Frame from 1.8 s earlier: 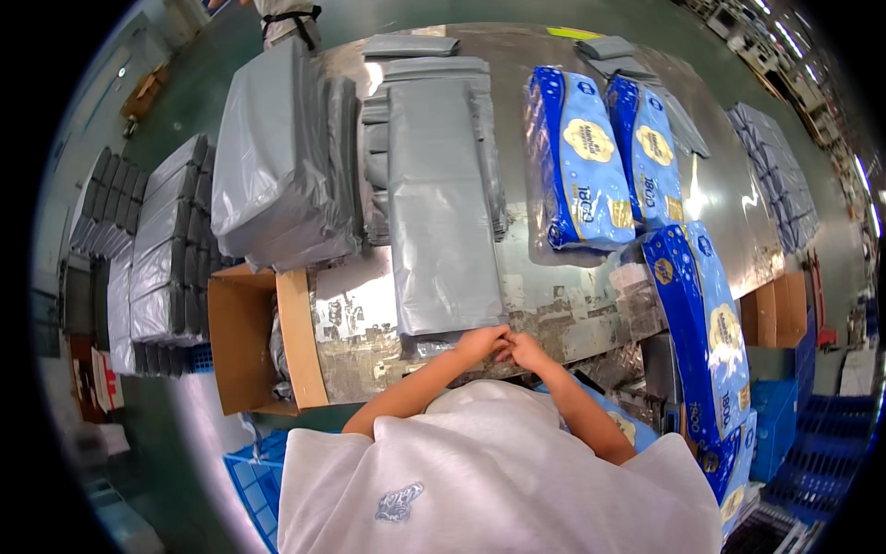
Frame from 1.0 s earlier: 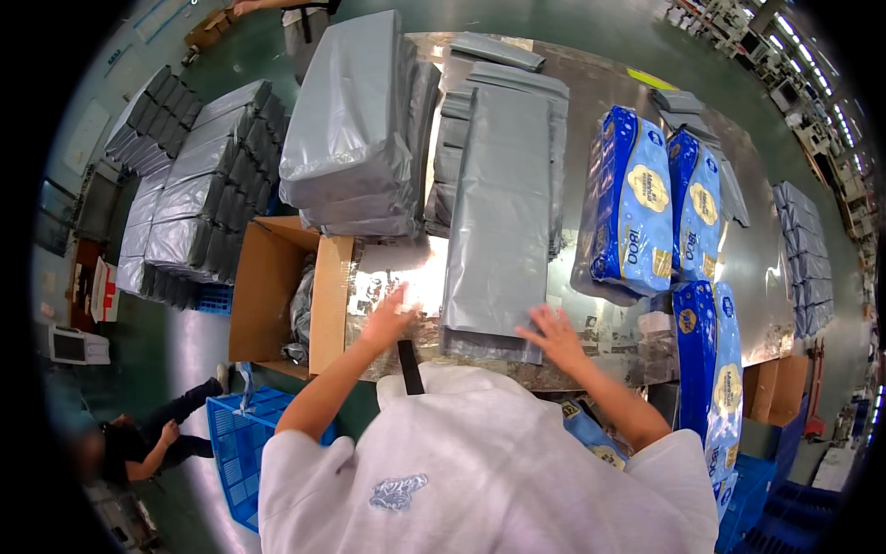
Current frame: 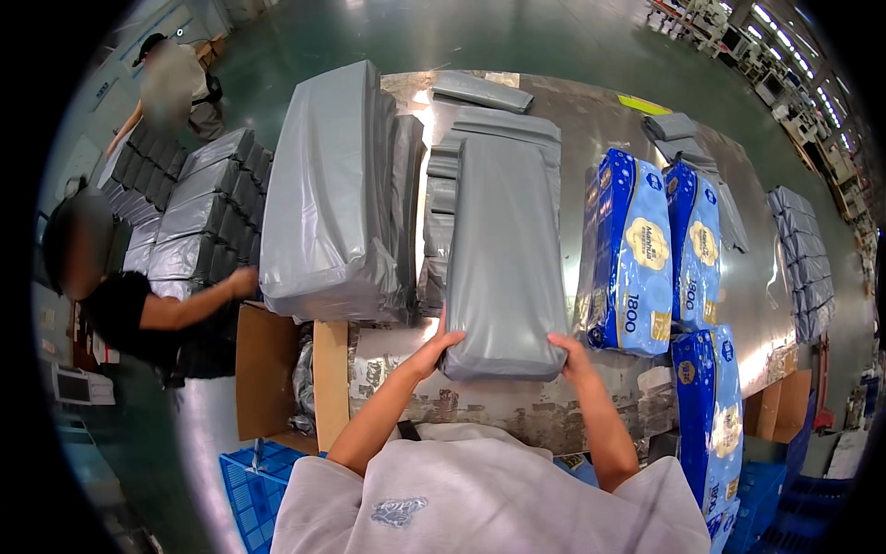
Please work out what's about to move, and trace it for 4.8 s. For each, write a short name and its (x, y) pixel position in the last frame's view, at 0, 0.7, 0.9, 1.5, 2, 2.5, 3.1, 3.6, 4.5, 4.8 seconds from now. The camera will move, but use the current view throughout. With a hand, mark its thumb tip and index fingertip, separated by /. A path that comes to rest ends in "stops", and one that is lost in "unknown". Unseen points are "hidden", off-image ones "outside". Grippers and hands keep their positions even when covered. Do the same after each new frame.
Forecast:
filled gray mailer bag: (504, 256) (307, 163) (305, 154) stops
blue tissue pack: (710, 415) (710, 415) (710, 415) (702, 405) (687, 413) (707, 426) (679, 356) (514, 324) (537, 318) (548, 289)
left hand: (460, 332)/(452, 310) (220, 234)/(236, 230) (214, 247)/(230, 239) (555, 408)/(553, 402) (673, 416)/(666, 426) (720, 446)/(719, 415) (664, 450)/(666, 379) (470, 370)/(460, 346) (467, 410)/(464, 400) (424, 500)/(421, 498)
right hand: (549, 338)/(541, 331) (329, 214)/(364, 199) (464, 294)/(480, 266) (726, 408)/(736, 416) (732, 416)/(715, 426) (733, 429)/(709, 437) (693, 380)/(658, 384) (555, 340)/(562, 353) (543, 349)/(554, 324) (426, 430)/(413, 419)

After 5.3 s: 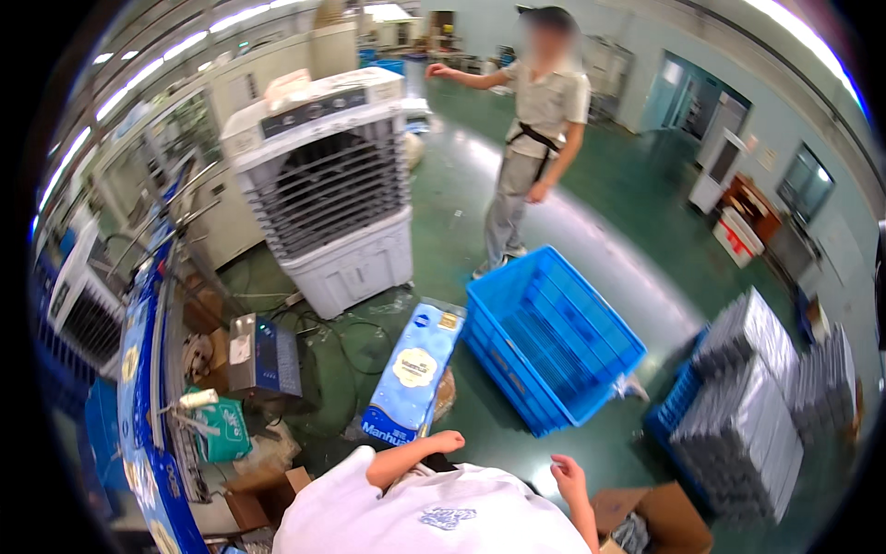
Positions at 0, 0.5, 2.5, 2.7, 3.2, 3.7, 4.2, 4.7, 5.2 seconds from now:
left hand: (463, 445)/(461, 448) (298, 325)/(303, 329) (424, 433)/(426, 437) (459, 499)/(463, 500) (545, 530)/(539, 527) outside outside unknown
right hand: (553, 468)/(554, 460) (446, 242)/(444, 234) (407, 327)/(405, 327) (409, 359)/(410, 362) outside outside outside outside unknown

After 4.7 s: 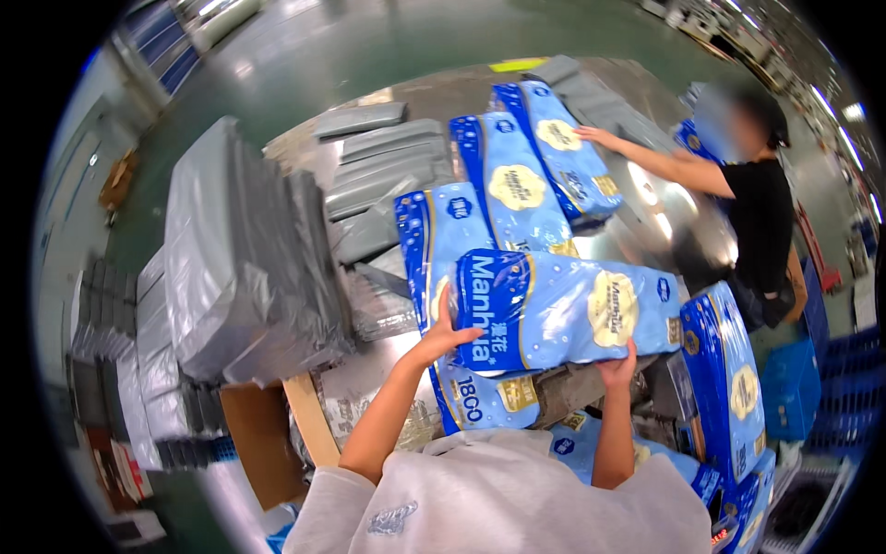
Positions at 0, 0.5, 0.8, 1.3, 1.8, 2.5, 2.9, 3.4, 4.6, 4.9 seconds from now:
blue tissue pack: (568, 312) (460, 376) (311, 523) outside outside outside outside hidden hidden hidden
left hand: (481, 336)/(446, 290) (391, 512)/(350, 473) outside outside outside outside outside unknown
right hand: (632, 342)/(618, 331) (576, 360)/(548, 335) (385, 495)/(367, 473) outside outside/(439, 551) outside outside outside (532, 345)/(525, 345) (571, 342)/(565, 342)

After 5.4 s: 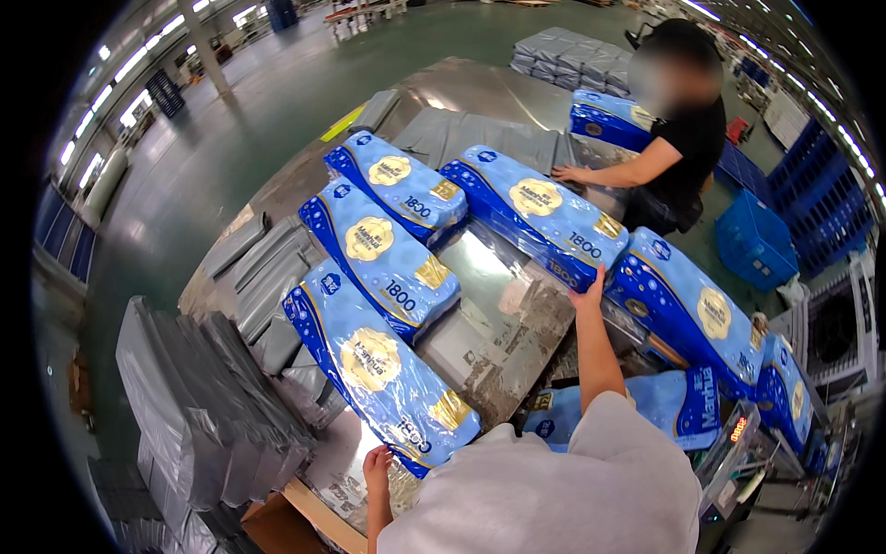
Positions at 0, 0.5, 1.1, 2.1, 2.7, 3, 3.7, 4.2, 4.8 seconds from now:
blue tissue pack: (377, 367) (377, 367) (377, 367) (367, 371) (406, 335) (375, 353) (360, 443) (363, 432) (363, 432)
blue tissue pack: (536, 212) (504, 193) (491, 206) (384, 171) stops
gray mailer bag: hidden hidden hidden hidden (256, 382) (256, 382) (256, 382) (289, 370) (293, 354)
left hand: (383, 454)/(384, 448) (439, 321)/(438, 313) (506, 257)/(467, 250) (349, 404)/(335, 408) (421, 384)/(401, 380) (389, 382)/(372, 383) (297, 388)/(291, 372) (311, 393)/(305, 384) (290, 383)/(283, 375)
right hand: (605, 264)/(586, 263) (524, 296)/(503, 292) (532, 226)/(527, 239) (433, 350)/(430, 354) (459, 301)/(454, 302) (416, 319)/(406, 332) (437, 441)/(442, 437) (359, 333)/(357, 327) (357, 327)/(351, 321)

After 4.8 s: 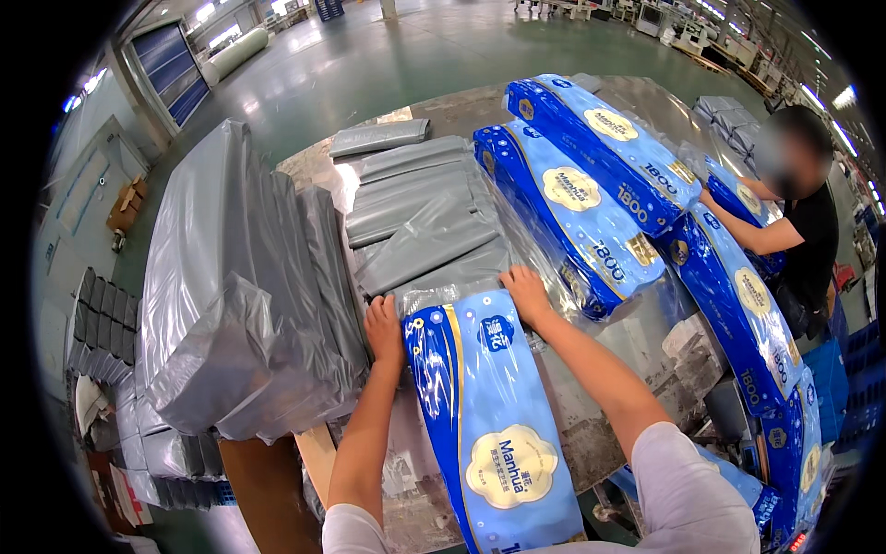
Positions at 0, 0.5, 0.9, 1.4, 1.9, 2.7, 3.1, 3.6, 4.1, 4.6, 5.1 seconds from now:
gray mailer bag: (450, 281) (454, 282) (454, 307) (516, 419) (497, 378) (490, 386) (487, 381) (481, 367) (476, 352) (542, 401) outside
left hand: (391, 313)/(388, 299) (388, 325)/(389, 324) (407, 380)/(405, 383) (481, 522)/(476, 518) (468, 470)/(462, 472) (536, 484)/(531, 480) (320, 545)/(311, 542) (446, 484)/(454, 466) (427, 411)/(435, 406) (465, 497)/(498, 482) unknown
right hand: (510, 291)/(507, 280) (509, 294)/(511, 290) (523, 349)/(524, 350) (582, 483)/(584, 478) (569, 451)/(576, 451) (575, 460)/(569, 464) (605, 443)/(596, 428) (581, 435)/(570, 426) (539, 367)/(534, 366) (663, 396)/(627, 422) unknown

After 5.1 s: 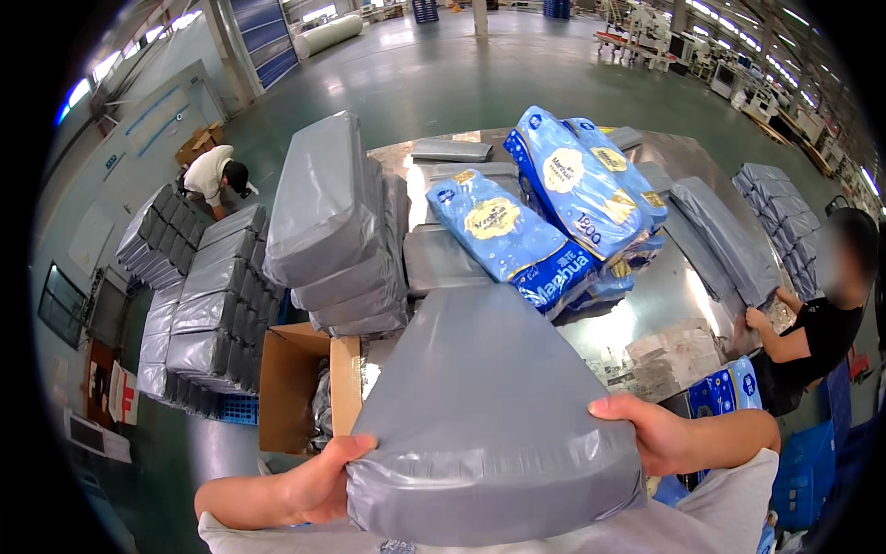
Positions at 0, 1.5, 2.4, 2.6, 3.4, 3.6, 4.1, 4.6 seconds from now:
gray mailer bag: (485, 409) (314, 155) stops
blue tissue pack: (509, 235) (508, 238) (533, 223) (583, 158) (637, 167) (637, 164) (630, 160) (630, 160)
folded gray mailer bags: (443, 256) (443, 256) hidden hidden (463, 256) (457, 271) (459, 287) (460, 295)
flat gray mailer bag: hidden (480, 314) (480, 314) (480, 314) (480, 314) (480, 314) (480, 314) (468, 368)
left hand: (372, 438)/(407, 442) (455, 301)/(457, 293) (509, 294)/(505, 277) (571, 223)/(563, 214) (473, 263)/(471, 245) (448, 252)/(442, 231) (447, 299)/(458, 289) (470, 408)/(473, 388)
right hand: (592, 405)/(555, 421) (565, 247)/(567, 251) (600, 281)/(594, 246) (668, 206)/(662, 177) (687, 197)/(679, 201) (691, 195)/(681, 199) (685, 192)/(693, 185) (488, 286)/(502, 270)

